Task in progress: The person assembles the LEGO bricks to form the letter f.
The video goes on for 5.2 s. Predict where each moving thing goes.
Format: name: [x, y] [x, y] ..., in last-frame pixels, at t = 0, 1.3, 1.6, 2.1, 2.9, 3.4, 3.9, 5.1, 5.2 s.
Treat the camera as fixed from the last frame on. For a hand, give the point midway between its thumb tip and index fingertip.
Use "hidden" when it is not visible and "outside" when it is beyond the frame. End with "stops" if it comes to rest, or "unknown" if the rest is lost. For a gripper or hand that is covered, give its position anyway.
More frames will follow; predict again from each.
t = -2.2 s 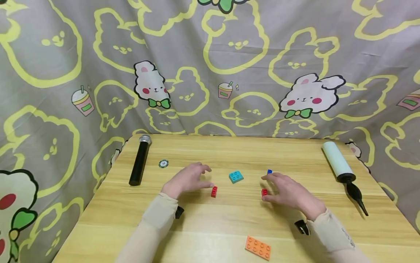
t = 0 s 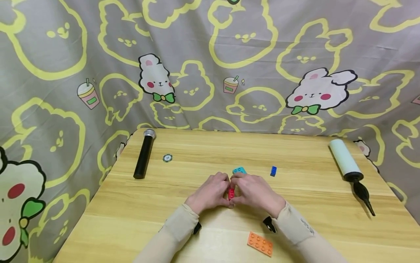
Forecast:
small red LEGO brick: [232, 193] [231, 194] [231, 195] [231, 195] [230, 196] [229, 200] stops
orange LEGO plate: [260, 244] [260, 244] [260, 244] [259, 243] [257, 221] [239, 196] [233, 195] stops
right hand: [231, 197] [231, 200] [240, 204] [263, 249] [261, 226] [243, 200] [233, 197] stops

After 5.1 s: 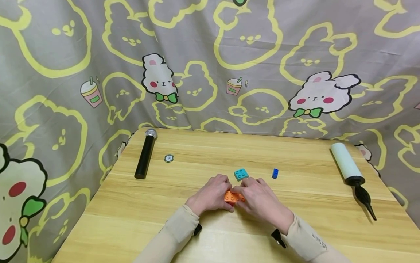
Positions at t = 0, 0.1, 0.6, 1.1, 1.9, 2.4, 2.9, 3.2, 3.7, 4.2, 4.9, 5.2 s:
small blue LEGO brick: [275, 173] [275, 173] [275, 173] [275, 173] [276, 174] [269, 171] [257, 174] [248, 180] [235, 188] [233, 192] stops
right hand: [235, 199] [234, 199] [253, 180] [276, 175] [276, 178] [270, 175] [257, 179] [247, 186] [235, 193] [233, 196] stops

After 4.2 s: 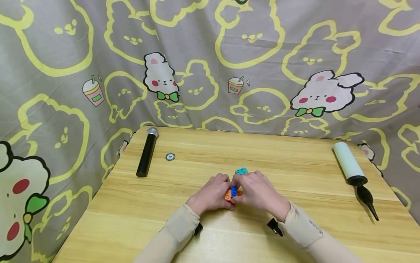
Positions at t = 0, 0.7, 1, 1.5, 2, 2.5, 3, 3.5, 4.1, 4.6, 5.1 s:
teal square LEGO plate: [241, 172] [241, 172] [241, 172] [241, 172] [241, 172] [241, 172] [243, 174] [243, 173] [241, 189] stops
right hand: [234, 195] [234, 197] [234, 197] [234, 198] [234, 185] [244, 175] [243, 176] [243, 178] [241, 194] stops

